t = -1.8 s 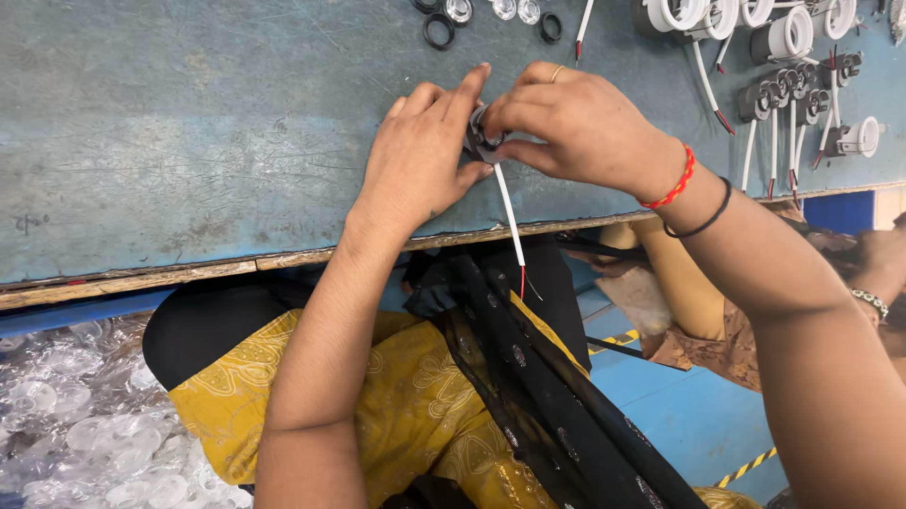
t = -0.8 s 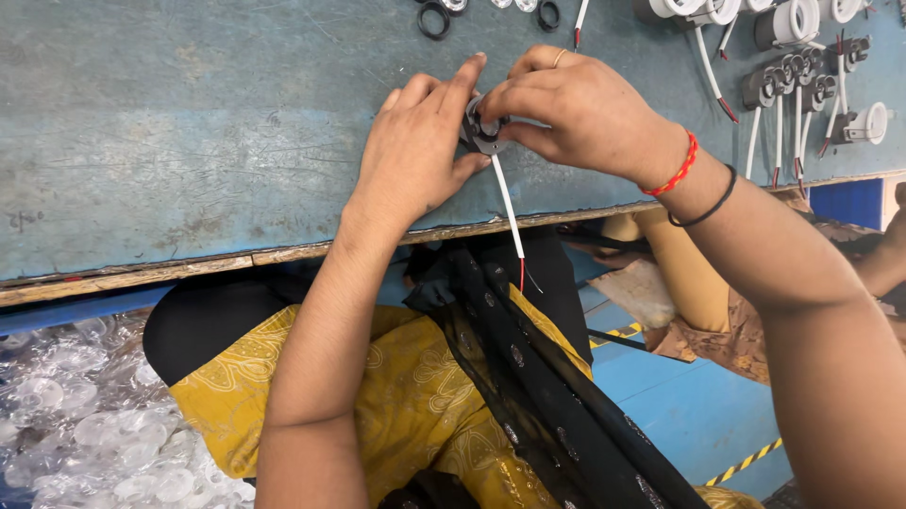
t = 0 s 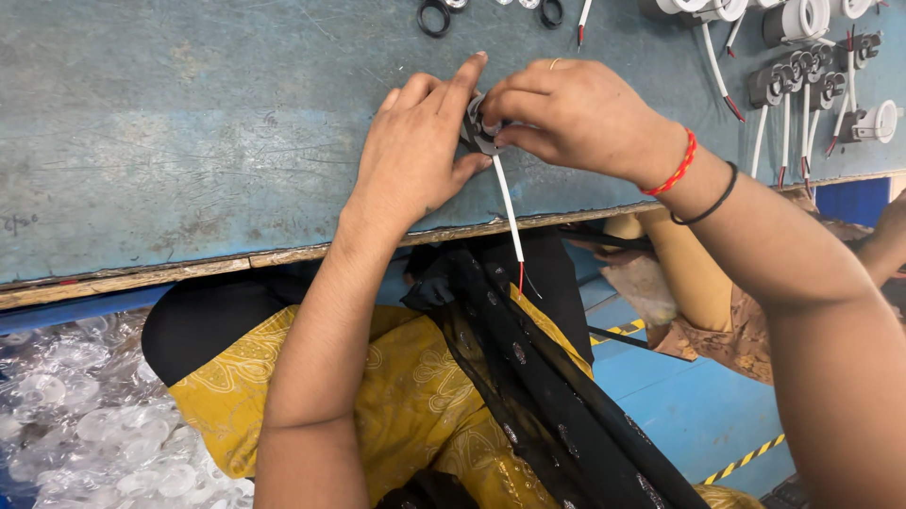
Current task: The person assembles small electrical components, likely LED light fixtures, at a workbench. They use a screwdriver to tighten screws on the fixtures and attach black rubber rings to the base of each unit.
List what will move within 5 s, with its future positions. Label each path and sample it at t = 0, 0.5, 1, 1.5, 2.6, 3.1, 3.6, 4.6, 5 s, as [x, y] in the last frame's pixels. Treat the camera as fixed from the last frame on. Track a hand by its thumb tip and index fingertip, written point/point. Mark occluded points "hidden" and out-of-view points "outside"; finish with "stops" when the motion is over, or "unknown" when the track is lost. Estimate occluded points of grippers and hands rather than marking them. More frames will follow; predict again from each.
left hand: [485, 164]/[475, 51] [482, 164]/[476, 53] [484, 165]/[478, 55] [484, 166]/[480, 56] [474, 170]/[472, 61] [492, 168]/[494, 56] [494, 167]/[489, 60] [487, 170]/[492, 63] [476, 169]/[485, 86]
right hand: [504, 146]/[493, 122] [504, 145]/[495, 121] [498, 146]/[498, 121] [501, 144]/[500, 114] [488, 143]/[490, 113] [486, 143]/[489, 123] [487, 149]/[485, 130] [486, 140]/[487, 128] [505, 156]/[508, 117]

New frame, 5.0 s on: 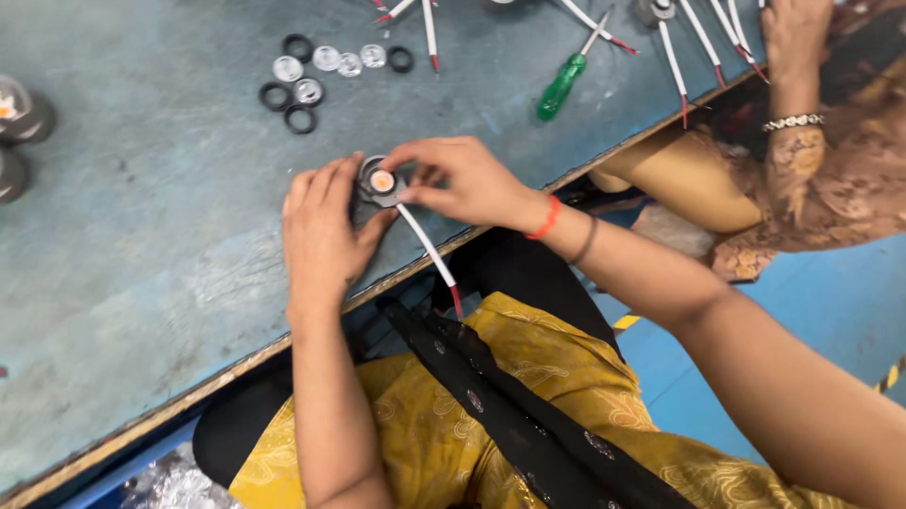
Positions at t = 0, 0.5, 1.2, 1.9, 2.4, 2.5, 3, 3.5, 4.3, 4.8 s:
grey LED fixture with white cable: [381, 182] [366, 194] [248, 207] [272, 211] [310, 217] [314, 219] [274, 176] [310, 187] [282, 220] [246, 218]
green-handled screwdriver: [572, 69] [577, 67] [504, 180] [409, 277] [409, 256] [413, 255] [355, 227] [343, 230] [325, 241] [345, 227]
black rubber ring: [382, 181] [371, 192] [248, 205] [272, 209] [308, 217] [314, 219] [279, 178] [283, 197] [290, 223] [252, 219]
left hand: [395, 216]/[357, 153] [390, 228]/[350, 163] [203, 208]/[217, 174] [189, 173]/[264, 144] [247, 173]/[302, 160] [258, 170]/[310, 159] [154, 144]/[244, 104] [245, 156]/[278, 116] [205, 179]/[264, 131] [82, 196]/[238, 154]
right hand: [404, 198]/[386, 167] [550, 85]/[568, 70] [508, 198]/[489, 181] [420, 295]/[402, 259] [414, 273]/[399, 241] [416, 273]/[401, 242] [359, 246]/[340, 212] [348, 243]/[334, 211] [332, 256]/[315, 226] [354, 245]/[335, 215]

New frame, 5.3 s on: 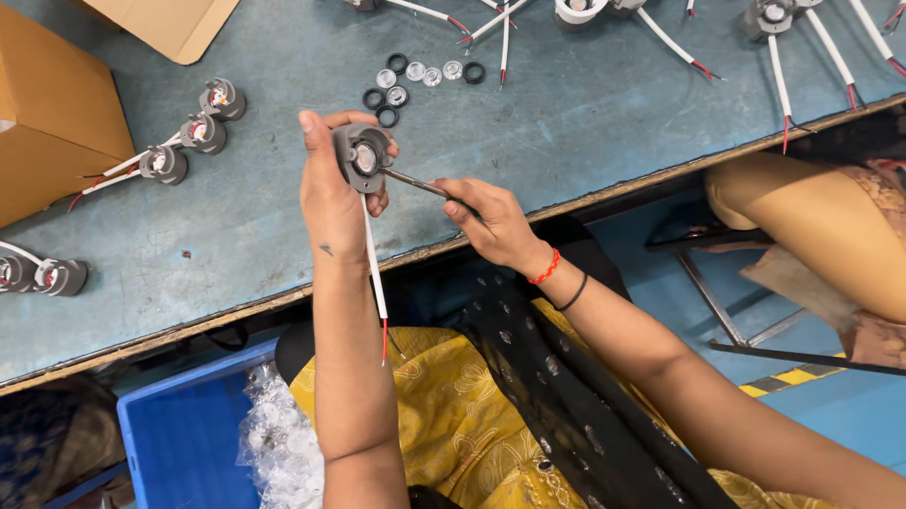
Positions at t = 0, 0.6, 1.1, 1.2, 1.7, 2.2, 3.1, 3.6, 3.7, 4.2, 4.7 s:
grey LED fixture with white cable: [364, 157] [388, 148] [379, 153] [387, 157] [357, 150] [357, 143] [399, 167] [389, 202] [392, 210] [416, 197] [599, 101]
green-handled screwdriver: [440, 194] [437, 193] [436, 193] [438, 197] [442, 200] [430, 200] [445, 209] [596, 130] [597, 133] [602, 138] [652, 220]
black rubber ring: [365, 158] [387, 151] [378, 156] [386, 158] [360, 150] [361, 146] [381, 183] [391, 203] [396, 211] [420, 199] hidden
left hand: [297, 116]/[373, 126] [351, 84]/[403, 114] [341, 101]/[390, 125] [357, 100]/[400, 129] [310, 124]/[348, 109] [313, 127]/[345, 108] [364, 149]/[388, 137] [341, 176]/[389, 166] [342, 185]/[396, 177] [369, 173]/[419, 167] [612, 87]/[603, 85]
right hand: [445, 207]/[435, 183] [441, 206]/[429, 188] [443, 207]/[433, 188] [443, 206]/[433, 188] [451, 215]/[442, 193] [444, 216]/[435, 194] [457, 223]/[446, 205] [607, 131]/[583, 115] [606, 135]/[584, 116] [609, 143]/[588, 122] [655, 235]/[637, 208]

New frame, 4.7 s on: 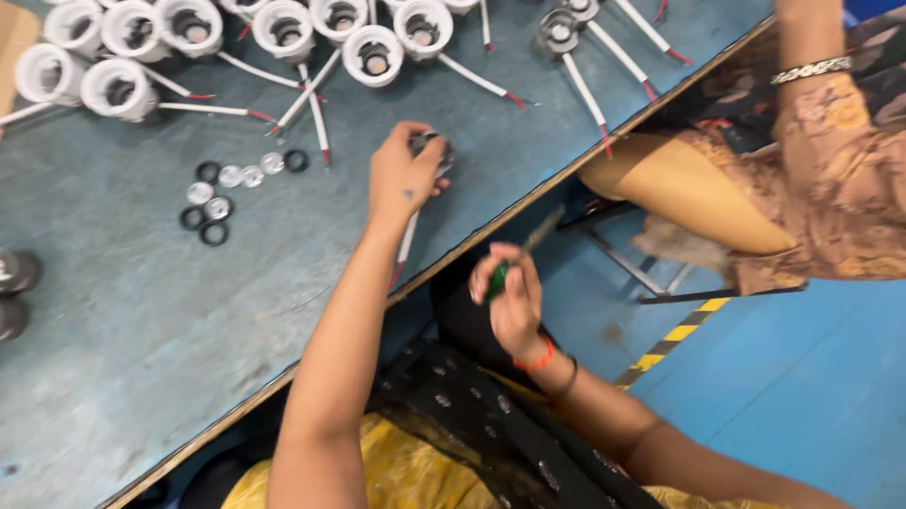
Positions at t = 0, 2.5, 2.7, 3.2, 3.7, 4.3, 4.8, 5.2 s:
grey LED fixture with white cable: [432, 153] [533, 26] stops
green-handled screwdriver: [512, 262] [408, 169] [405, 168] [406, 174] [402, 182] [422, 189] [460, 135] [452, 137]
grey LED fixture with white cable: hidden hidden [122, 340] [112, 351] [217, 349] [284, 296] [271, 268] [278, 264]
grey LED fixture with white cable: [14, 271] hidden [166, 258] [120, 278] stops
right hand: [519, 276]/[496, 252] [399, 185]/[393, 170] [398, 184]/[391, 169] [398, 191]/[399, 175] [394, 200]/[392, 179] [411, 194]/[414, 183] [449, 149]/[447, 128] [438, 152]/[436, 133]

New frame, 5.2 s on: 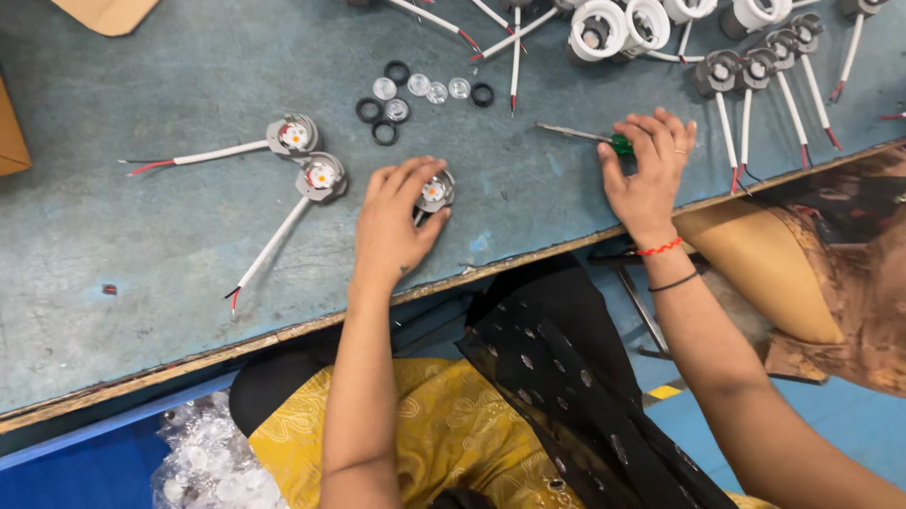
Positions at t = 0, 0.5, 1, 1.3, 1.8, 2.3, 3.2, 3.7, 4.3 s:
grey LED fixture with white cable: [433, 189] [430, 182] [432, 192] [428, 195] [430, 195] [435, 199] [440, 204] stops
black rubber ring: [483, 95] [487, 92] [481, 114] [472, 143] stops
clear plastic lens: [459, 88] [459, 88] [459, 88] [459, 88] [468, 125] [480, 171] [490, 167] [438, 205] [425, 206]
left hand: [446, 216]/[438, 161] [438, 213]/[421, 155] [454, 214]/[420, 166] [453, 215]/[417, 167] [442, 221]/[420, 159] [440, 228]/[430, 160] [451, 235]/[430, 164] stops
right hand: [603, 149]/[616, 132] [482, 111]/[478, 101] [480, 122]/[491, 117] [476, 106]/[481, 89] [475, 130]/[485, 113] [490, 183]/[501, 172] [497, 181]/[509, 174] [459, 219]/[463, 208] [482, 189]/[472, 168]

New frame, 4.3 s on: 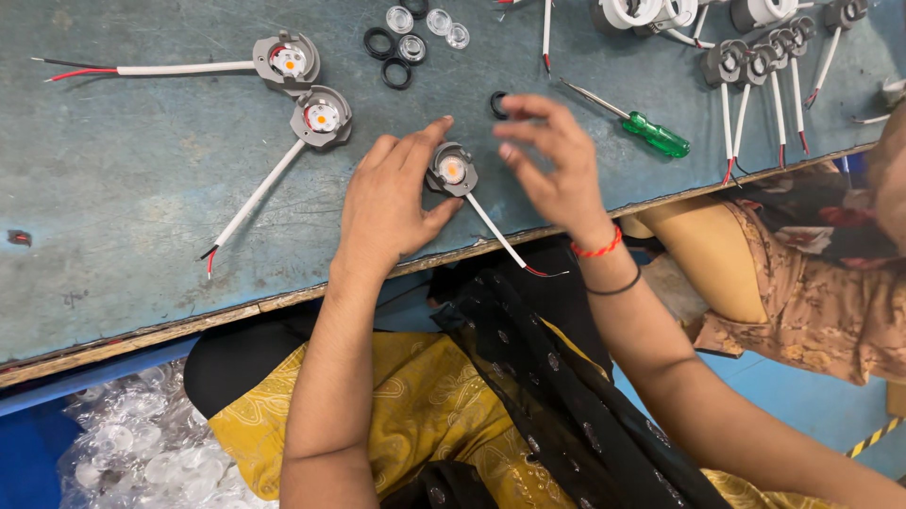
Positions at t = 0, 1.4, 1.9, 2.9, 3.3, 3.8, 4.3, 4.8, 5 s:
black rubber ring: [501, 105] [456, 168] [451, 169] stops
right hand: [501, 154]/[498, 128] [465, 193]/[454, 154] [463, 197]/[454, 154] [466, 190]/[449, 159] [472, 187]/[461, 163] [468, 187]/[459, 172] [477, 183]/[454, 153] [475, 180]/[457, 153] [474, 181]/[458, 167]

